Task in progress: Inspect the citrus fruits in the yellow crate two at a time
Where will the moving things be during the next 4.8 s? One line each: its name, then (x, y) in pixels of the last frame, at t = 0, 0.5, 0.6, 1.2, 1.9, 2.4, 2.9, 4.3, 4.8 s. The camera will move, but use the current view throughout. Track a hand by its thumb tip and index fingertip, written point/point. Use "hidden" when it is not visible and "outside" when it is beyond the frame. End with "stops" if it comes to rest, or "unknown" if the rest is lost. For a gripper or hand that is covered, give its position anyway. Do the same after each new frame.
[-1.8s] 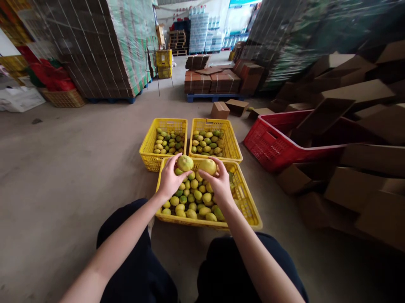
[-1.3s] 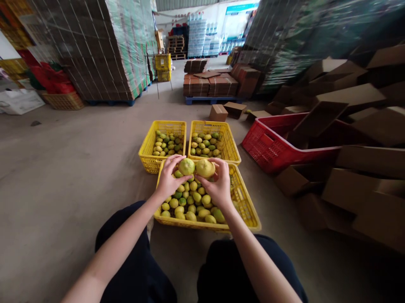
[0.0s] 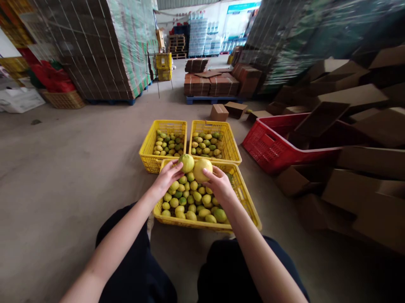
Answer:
greenish-yellow lemon: (186, 162) (183, 163) (183, 164) (183, 167) (181, 168) (185, 169) (183, 166) (180, 172) (181, 176)
smooth pale yellow lemon: (202, 170) (200, 170) (199, 171) (199, 172) (198, 172) (200, 175) (198, 172) (199, 177) (201, 181)
left hand: (184, 164)/(183, 161) (177, 160)/(180, 157) (178, 159)/(181, 158) (183, 161)/(185, 163) (175, 160)/(179, 162) (186, 164)/(186, 165) (178, 161)/(181, 162) (177, 159)/(184, 168) (180, 163)/(188, 171)
right hand: (202, 169)/(202, 166) (204, 168)/(203, 168) (204, 168)/(202, 168) (201, 169)/(197, 169) (205, 166)/(204, 168) (198, 171)/(195, 170) (202, 168)/(197, 169) (204, 166)/(194, 173) (206, 168)/(197, 172)

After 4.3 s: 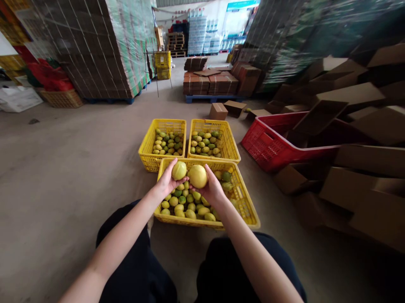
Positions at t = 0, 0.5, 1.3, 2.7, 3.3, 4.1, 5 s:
smooth pale yellow lemon: (198, 176) (200, 180) (200, 179) (210, 171) (202, 172) (201, 173) (200, 168)
left hand: (177, 158)/(184, 166) (179, 161)/(187, 170) (179, 162)/(188, 170) (172, 157)/(180, 157) (173, 160)/(177, 157) (175, 159)/(179, 153) (173, 160)/(179, 157)
right hand: (203, 164)/(193, 171) (205, 166)/(196, 171) (204, 168)/(196, 172) (214, 163)/(208, 158) (208, 163)/(203, 159) (209, 164)/(204, 157) (207, 165)/(202, 161)

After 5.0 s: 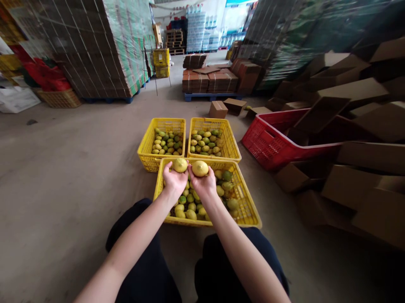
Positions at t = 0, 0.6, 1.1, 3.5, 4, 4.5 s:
smooth pale yellow lemon: (200, 168) (203, 171) (205, 178) (203, 212) hidden hidden
large bumpy lemon: (232, 204) (232, 204) (232, 204) (232, 204) (232, 204) (219, 215)
left hand: (172, 161)/(179, 158) (175, 155)/(180, 158) (175, 156)/(179, 163) (161, 249)/(165, 237) (148, 223)/(153, 217) unknown
right hand: (207, 165)/(202, 162) (210, 158)/(201, 158) (208, 159)/(202, 166) (201, 194)/(206, 195) (213, 190)/(213, 186) (210, 201)/(209, 199)

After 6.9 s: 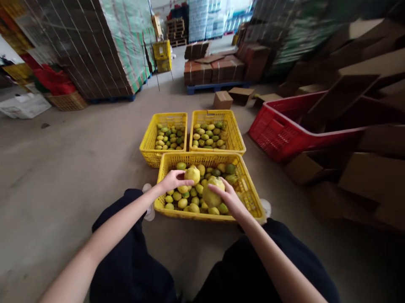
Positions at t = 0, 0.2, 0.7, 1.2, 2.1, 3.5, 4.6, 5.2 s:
bright yellow lemon: (192, 175) (190, 179) (181, 175) (183, 177) (177, 176) (176, 167) (175, 163) (175, 157)
large bumpy lemon: hidden (212, 191) (211, 189) (212, 190) (207, 187) (199, 169) (200, 162) (200, 159)
left hand: (194, 183)/(193, 177) (184, 177)/(198, 175) (178, 166)/(187, 167) (179, 169)/(190, 174) (175, 167)/(179, 171) (170, 159)/(179, 162) (184, 172)/(176, 155) (175, 160)/(172, 153)

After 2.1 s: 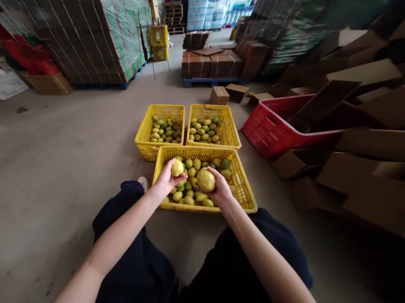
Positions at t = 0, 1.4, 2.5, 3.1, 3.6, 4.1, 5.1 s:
bright yellow lemon: (177, 168) (177, 159) (179, 155) (179, 149) (178, 151) (170, 161) (174, 164)
large bumpy lemon: (206, 180) (200, 163) (202, 154) (203, 152) (203, 155) (202, 160) (199, 168)
left hand: (175, 160)/(180, 164) (171, 151)/(181, 154) (188, 165)/(180, 146) (179, 152)/(175, 145) (170, 150)/(177, 145) (166, 150)/(177, 154) (169, 156)/(176, 155)
right hand: (207, 169)/(205, 171) (203, 152)/(199, 154) (193, 160)/(208, 147) (199, 156)/(209, 143) (206, 149)/(202, 148) (207, 150)/(200, 152) (202, 159)/(197, 159)

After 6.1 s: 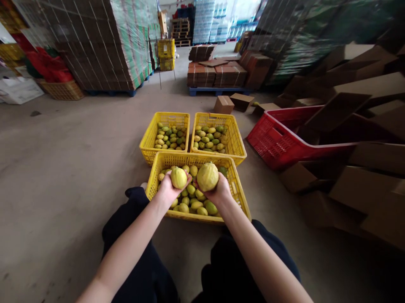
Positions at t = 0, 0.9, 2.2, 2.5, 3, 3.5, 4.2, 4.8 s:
left hand: (175, 170)/(179, 167) (173, 164)/(177, 165) (174, 164)/(182, 167) (177, 166)/(184, 169) (178, 170)/(183, 168) (175, 166)/(181, 164) (177, 164)/(184, 160) (176, 162)/(185, 163)

